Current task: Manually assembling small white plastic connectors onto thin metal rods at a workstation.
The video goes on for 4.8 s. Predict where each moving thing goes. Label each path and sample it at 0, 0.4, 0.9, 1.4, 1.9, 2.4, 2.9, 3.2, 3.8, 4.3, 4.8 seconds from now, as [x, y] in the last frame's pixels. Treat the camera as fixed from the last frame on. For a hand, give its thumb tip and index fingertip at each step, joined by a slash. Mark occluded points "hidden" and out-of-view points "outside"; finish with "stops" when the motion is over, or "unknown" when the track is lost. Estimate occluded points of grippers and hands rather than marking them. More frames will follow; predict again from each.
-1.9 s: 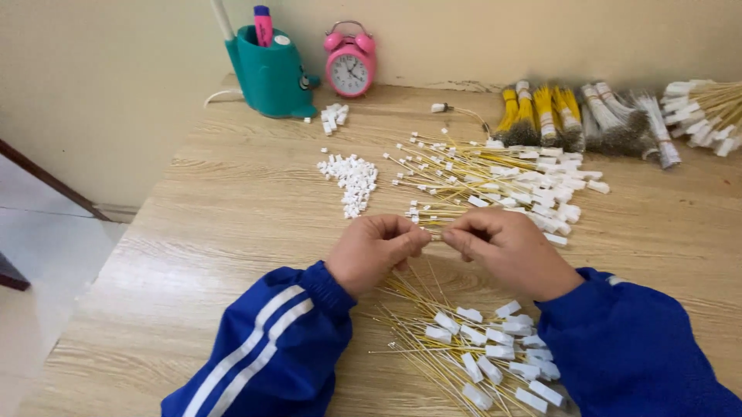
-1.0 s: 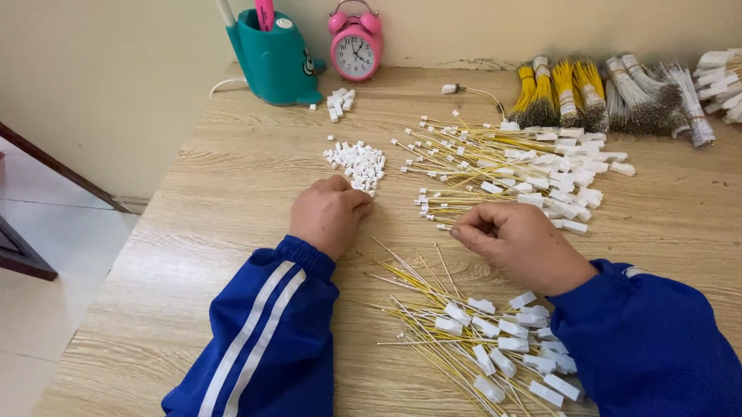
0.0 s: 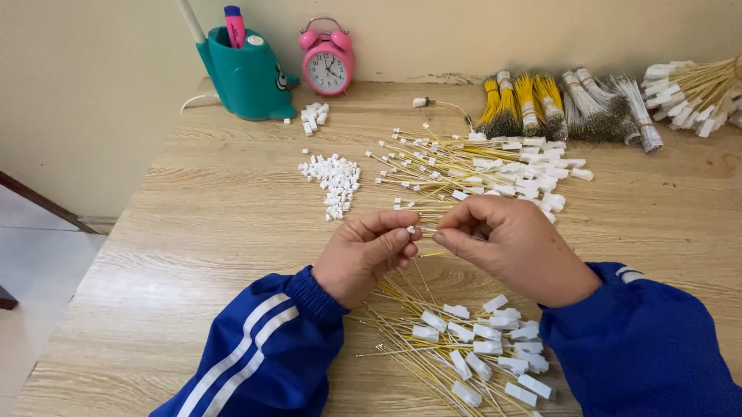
small white connector: [410, 229] [411, 232] [416, 236] [416, 236] [417, 237] [425, 242] [411, 233] [409, 230] [412, 232] stops
left hand: [409, 234]/[417, 218] [410, 236]/[415, 223] [413, 241]/[416, 226] [413, 241]/[416, 227] [415, 243]/[417, 229] [419, 248]/[421, 233] [406, 238]/[412, 225] [404, 234]/[410, 222] [403, 237]/[406, 224] [405, 238]/[410, 224] [408, 239]/[412, 227]
right hand: [442, 237]/[439, 233] [443, 232]/[439, 238] [443, 237]/[441, 240] [444, 237]/[442, 240] [447, 238]/[443, 240] [440, 240]/[441, 246] [439, 254]/[435, 255] [437, 256]/[430, 257] [433, 234]/[438, 243] stops

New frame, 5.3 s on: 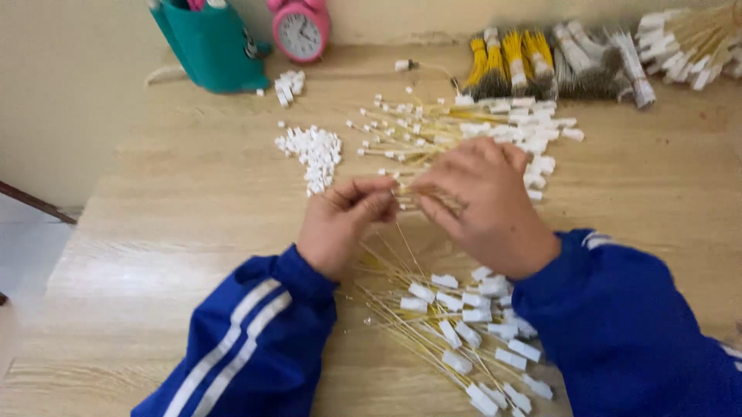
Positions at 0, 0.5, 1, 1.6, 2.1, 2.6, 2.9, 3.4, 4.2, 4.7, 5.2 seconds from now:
yellow and white wire pair with white plug: [441, 197] [441, 181] [441, 181] hidden hidden hidden hidden hidden hidden hidden hidden
small white connector: [397, 191] [380, 178] [380, 178] hidden hidden hidden hidden hidden hidden hidden hidden
yellow and white wire pair with white plug: [416, 275] [416, 275] [424, 273] [472, 208] [499, 176] [451, 187] [443, 192] [438, 194] [406, 206] [444, 204] [444, 207]
yellow and white wire pair with white plug: hidden hidden hidden [413, 238] [420, 240] [423, 276] stops
left hand: [387, 196]/[391, 186] [370, 190]/[378, 170] [405, 257]/[419, 264] [378, 201]/[410, 210] [415, 248]/[415, 243] [384, 218]/[386, 194] [356, 183]/[383, 186] [369, 197]/[373, 185] [399, 214]/[398, 193] [306, 188]/[305, 178] [313, 191]/[309, 191]
right hand: [414, 201]/[413, 194] [443, 280]/[448, 267] [450, 279]/[465, 266] [531, 208]/[542, 198] [561, 180]/[555, 157] [514, 192]/[518, 180] [505, 198]/[514, 186] [495, 201]/[505, 186] [407, 208]/[406, 212] [432, 205]/[438, 209] [427, 210]/[439, 224]

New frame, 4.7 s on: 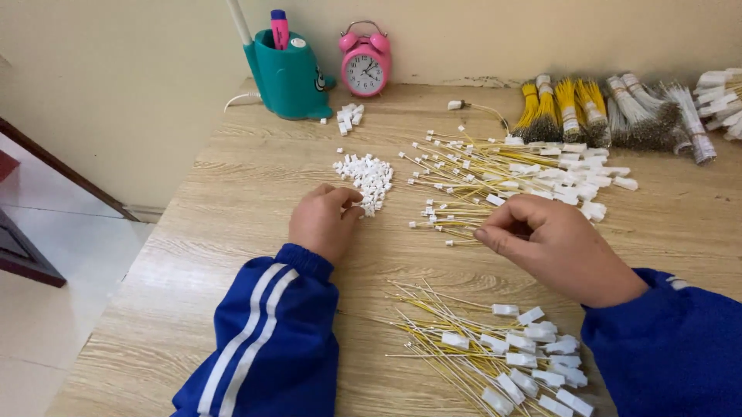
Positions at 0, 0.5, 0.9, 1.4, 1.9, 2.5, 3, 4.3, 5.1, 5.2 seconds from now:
yellow and white wire pair with white plug: [499, 236] [501, 238] [507, 229] [501, 248] stops
small white connector: hidden hidden [421, 213] [440, 229] [441, 237] [445, 242] stops
left hand: [359, 209]/[358, 200] [364, 212]/[360, 212] [421, 216]/[422, 203] [435, 226]/[444, 221] [435, 231]/[442, 233] [439, 234]/[447, 239] [443, 238]/[450, 244] stops
right hand: [483, 237]/[488, 241] [479, 240]/[490, 255] [489, 230]/[491, 247] [475, 246]/[474, 250] stops

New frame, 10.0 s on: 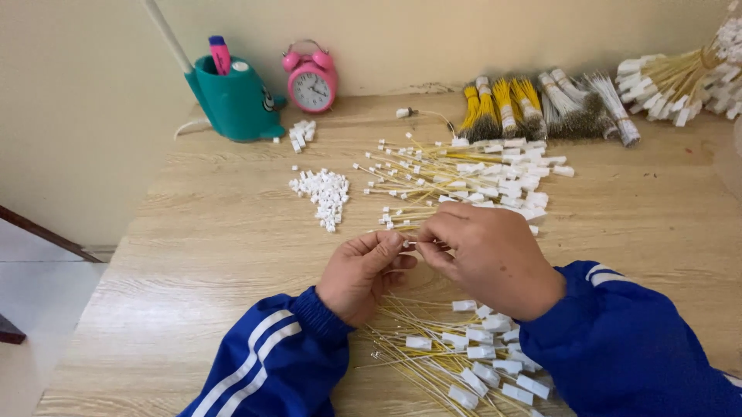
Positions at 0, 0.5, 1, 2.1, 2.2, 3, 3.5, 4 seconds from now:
yellow and white wire pair with white plug: [443, 246] [451, 206] [444, 203] [443, 200] [444, 201] [454, 203] stops
small white connector: [406, 243] [414, 204] [409, 204] [406, 197] [407, 198] [412, 201] stops
left hand: [399, 239]/[407, 243] [408, 195]/[414, 205] [403, 196]/[409, 207] [397, 190]/[404, 203] [397, 191]/[405, 203] [402, 194]/[411, 204] stops
right hand: [429, 239]/[433, 250] [431, 201]/[438, 211] [422, 198]/[426, 203] [428, 198]/[428, 198] [426, 200]/[427, 200] [430, 190]/[435, 200] stops

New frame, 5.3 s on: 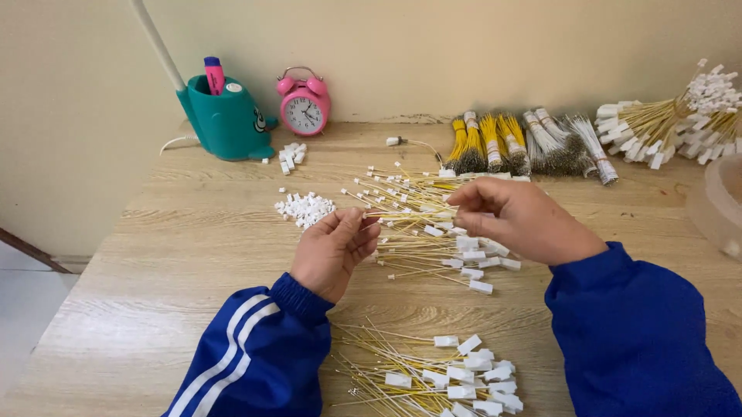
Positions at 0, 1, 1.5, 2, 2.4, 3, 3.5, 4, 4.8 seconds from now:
yellow and white wire pair with white plug: [417, 214] [431, 205] hidden hidden hidden hidden hidden hidden hidden
yellow and white wire pair with white plug: [410, 337] [410, 337] [406, 337] [428, 275] [448, 253] [450, 247] [431, 245] [422, 260] [437, 268]
left hand: [356, 208]/[363, 214] [368, 216]/[366, 210] [381, 225]/[380, 213] [379, 228]/[404, 247] [381, 225]/[401, 248] [390, 240]/[397, 238] [401, 246]/[405, 247] [414, 265]/[417, 258] [319, 251]/[326, 245]
right hand: [460, 219]/[454, 206] [480, 191]/[481, 195] [440, 348]/[447, 331] [490, 275]/[495, 266] [513, 251]/[520, 247] [510, 252]/[519, 245] [447, 259]/[446, 227] [426, 259]/[424, 266] [427, 269]/[427, 275]

